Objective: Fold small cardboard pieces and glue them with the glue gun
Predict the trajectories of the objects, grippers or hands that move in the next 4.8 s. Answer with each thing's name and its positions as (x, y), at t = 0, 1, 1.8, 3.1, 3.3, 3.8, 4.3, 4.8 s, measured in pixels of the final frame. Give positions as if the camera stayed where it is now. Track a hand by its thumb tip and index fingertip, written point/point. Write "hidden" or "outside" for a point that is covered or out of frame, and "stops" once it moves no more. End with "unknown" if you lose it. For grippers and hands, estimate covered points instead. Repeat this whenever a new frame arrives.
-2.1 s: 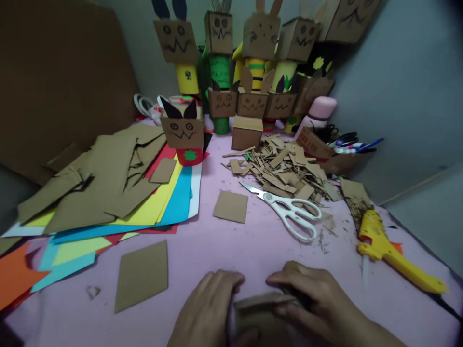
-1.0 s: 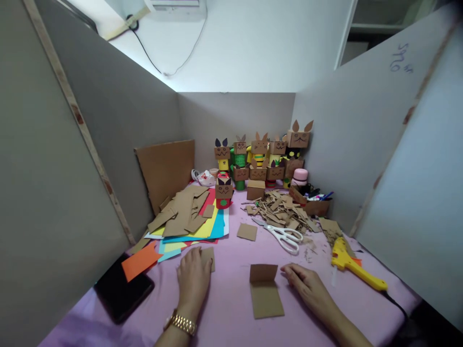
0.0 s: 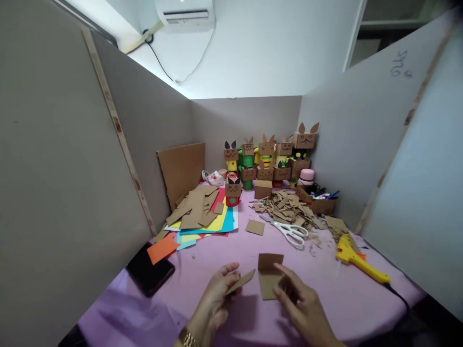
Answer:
flat cardboard square: (240, 282) (279, 284) (279, 287) (280, 288) (281, 287) (309, 255) (302, 255) (303, 257)
left hand: (241, 278)/(238, 267) (266, 288)/(270, 294) (265, 293)/(269, 297) (264, 294)/(269, 299) (266, 294)/(270, 294) (266, 295)/(267, 284) (253, 263)/(251, 255) (264, 256)/(264, 245)
right hand: (277, 288)/(274, 266) (290, 285)/(289, 299) (291, 289)/(293, 306) (293, 293)/(290, 302) (294, 291)/(293, 302) (314, 266)/(316, 274) (310, 264)/(311, 272) (297, 273)/(293, 275)

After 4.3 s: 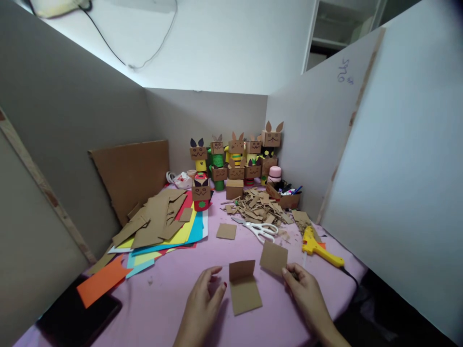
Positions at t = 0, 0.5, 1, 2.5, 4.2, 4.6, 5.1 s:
flat cardboard square: (273, 258) (274, 261) (274, 261) (274, 261) (274, 258) (250, 250) (245, 247)
L-shaped folded cardboard piece: (245, 286) (245, 286) (245, 286) (245, 291) (239, 275) stops
left hand: (223, 280)/(221, 269) (235, 269)/(235, 255) (235, 262)/(240, 258) (224, 295)/(233, 274) unknown
right hand: (281, 267)/(283, 274) (269, 281)/(266, 281) (254, 303)/(258, 272) (262, 294)/(250, 282) (281, 257)/(278, 243) (257, 250)/(255, 245) (257, 252)/(251, 251)

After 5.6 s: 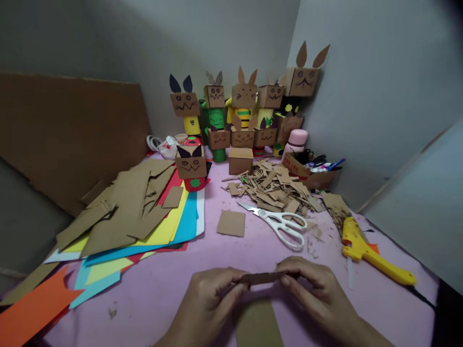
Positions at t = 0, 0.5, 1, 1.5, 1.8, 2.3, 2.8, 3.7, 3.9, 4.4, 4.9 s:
flat cardboard square: (261, 279) (257, 290) (254, 293) (255, 295) (255, 296) (255, 297) (257, 301) (255, 295) (255, 295) stops
left hand: (243, 285)/(254, 287) (240, 297)/(238, 314) (236, 307)/(234, 319) (234, 308)/(229, 321) (235, 308)/(230, 320) (224, 313)/(229, 325) (224, 312)/(231, 326) (230, 311)/(228, 324) (231, 309)/(225, 322) (231, 304)/(227, 319) (230, 304)/(227, 319)
right hand: (282, 278)/(274, 282) (276, 287)/(271, 295) (270, 296)/(274, 311) (269, 296)/(274, 315) (269, 296)/(274, 314) (270, 297)/(276, 317) (269, 296)/(271, 314) (270, 297)/(274, 313) (269, 295)/(274, 313) (272, 295)/(275, 307) (272, 297)/(278, 311)

